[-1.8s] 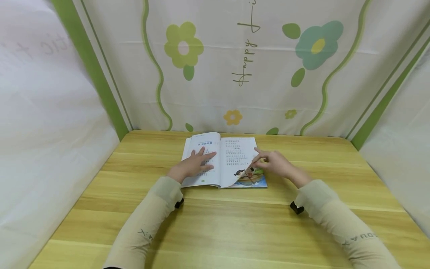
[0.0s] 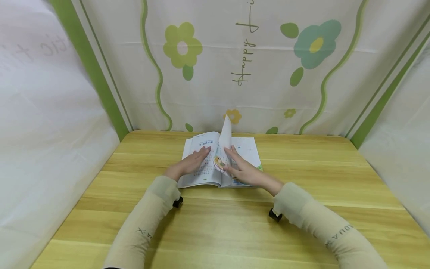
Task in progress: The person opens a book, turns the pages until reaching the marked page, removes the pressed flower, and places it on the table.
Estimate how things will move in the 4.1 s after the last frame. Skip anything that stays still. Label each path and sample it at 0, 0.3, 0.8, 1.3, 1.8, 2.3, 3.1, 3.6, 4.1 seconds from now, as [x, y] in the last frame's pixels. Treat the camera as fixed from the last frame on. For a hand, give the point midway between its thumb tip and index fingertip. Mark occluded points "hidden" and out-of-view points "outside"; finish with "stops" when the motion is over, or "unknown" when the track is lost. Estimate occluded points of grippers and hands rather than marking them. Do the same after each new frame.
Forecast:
left hand: [209, 149] [204, 143] [212, 147] [216, 153] stops
right hand: [224, 157] [220, 162] [217, 171] [216, 167] [220, 162] [238, 174] [248, 179] [257, 175] [251, 166]

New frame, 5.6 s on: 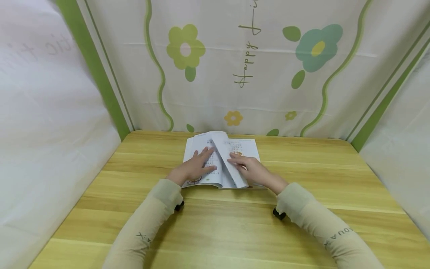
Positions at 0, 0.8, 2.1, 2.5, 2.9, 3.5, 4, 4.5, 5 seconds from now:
right hand: [232, 164] [221, 170] [238, 163] [243, 161] [245, 164] [242, 168] stops

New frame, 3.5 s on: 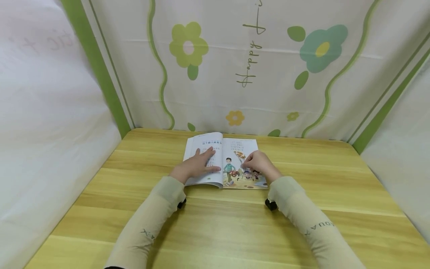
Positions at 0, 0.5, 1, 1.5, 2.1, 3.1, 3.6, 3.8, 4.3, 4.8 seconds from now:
pressed orange flower: [241, 159] [241, 159] [241, 158] [238, 160] [242, 156] [267, 157] [284, 157] stops
right hand: [243, 168] [246, 169] [246, 169] [246, 169] [246, 165] [270, 160] [286, 163] [289, 164] stops

